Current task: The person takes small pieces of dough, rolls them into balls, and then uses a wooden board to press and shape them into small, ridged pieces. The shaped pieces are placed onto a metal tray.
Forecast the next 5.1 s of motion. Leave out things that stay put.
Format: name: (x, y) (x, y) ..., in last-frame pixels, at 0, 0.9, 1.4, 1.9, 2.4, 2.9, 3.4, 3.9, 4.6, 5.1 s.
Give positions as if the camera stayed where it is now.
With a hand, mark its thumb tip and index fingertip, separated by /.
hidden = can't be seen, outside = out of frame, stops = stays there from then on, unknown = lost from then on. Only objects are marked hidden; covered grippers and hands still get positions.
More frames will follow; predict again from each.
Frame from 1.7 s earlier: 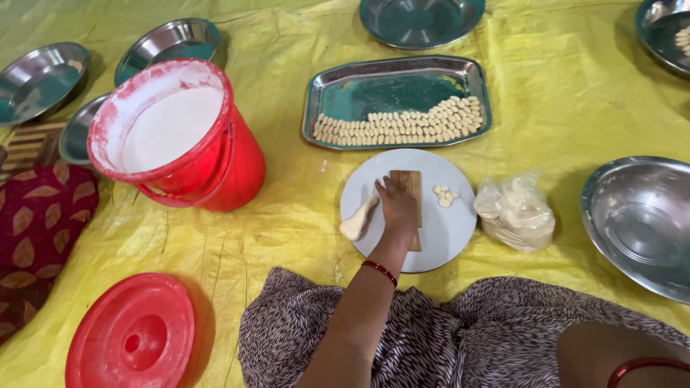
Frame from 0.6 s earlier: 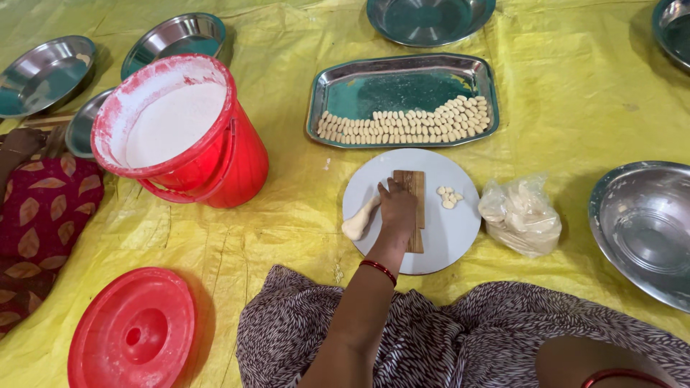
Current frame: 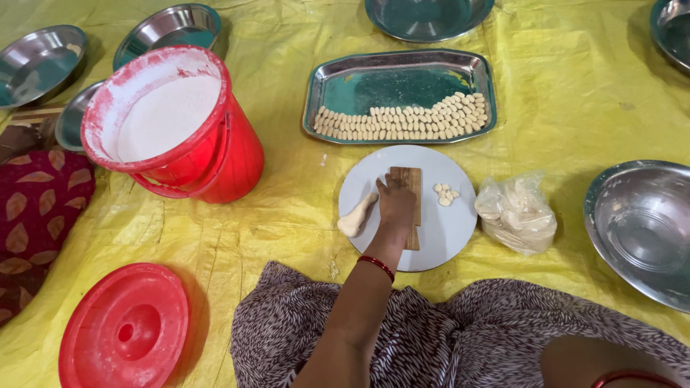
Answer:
small dough piece: hidden (456, 189) hidden hidden hidden hidden (392, 201) (426, 184) hidden hidden
left hand: (402, 211)/(401, 198) (407, 210)/(401, 198) (411, 162)/(448, 163) (390, 168)/(415, 143) (391, 169)/(450, 159) (373, 164)/(425, 182) (361, 155)/(411, 149) (406, 208)/(394, 171) (399, 233)/(401, 182) (410, 226)/(411, 185)
right hand: (567, 299)/(584, 287) (459, 193)/(456, 182) (394, 203)/(395, 143) (383, 198)/(398, 145) (373, 208)/(389, 150) (376, 202)/(388, 152) (398, 210)/(397, 191) (425, 185)/(428, 181) (424, 192)/(419, 176) (418, 196)/(423, 190)

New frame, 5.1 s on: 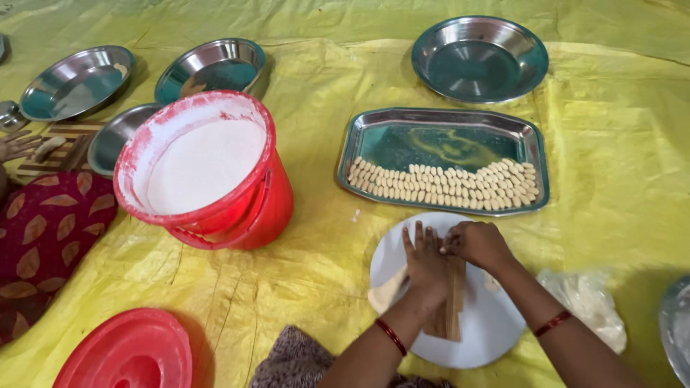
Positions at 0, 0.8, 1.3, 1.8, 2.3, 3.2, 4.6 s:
left hand: (435, 281)/(439, 238) (471, 341)/(452, 277) (465, 318)/(452, 276) (468, 315)/(456, 262) (453, 270)/(447, 233) (407, 217)/(446, 201) (419, 221)/(475, 207)
right hand: (447, 250)/(452, 244) (408, 175)/(416, 172) (413, 172)/(420, 166) (418, 167)/(421, 163) (491, 270)/(492, 248) (412, 263)/(412, 223) (405, 264)/(434, 199)

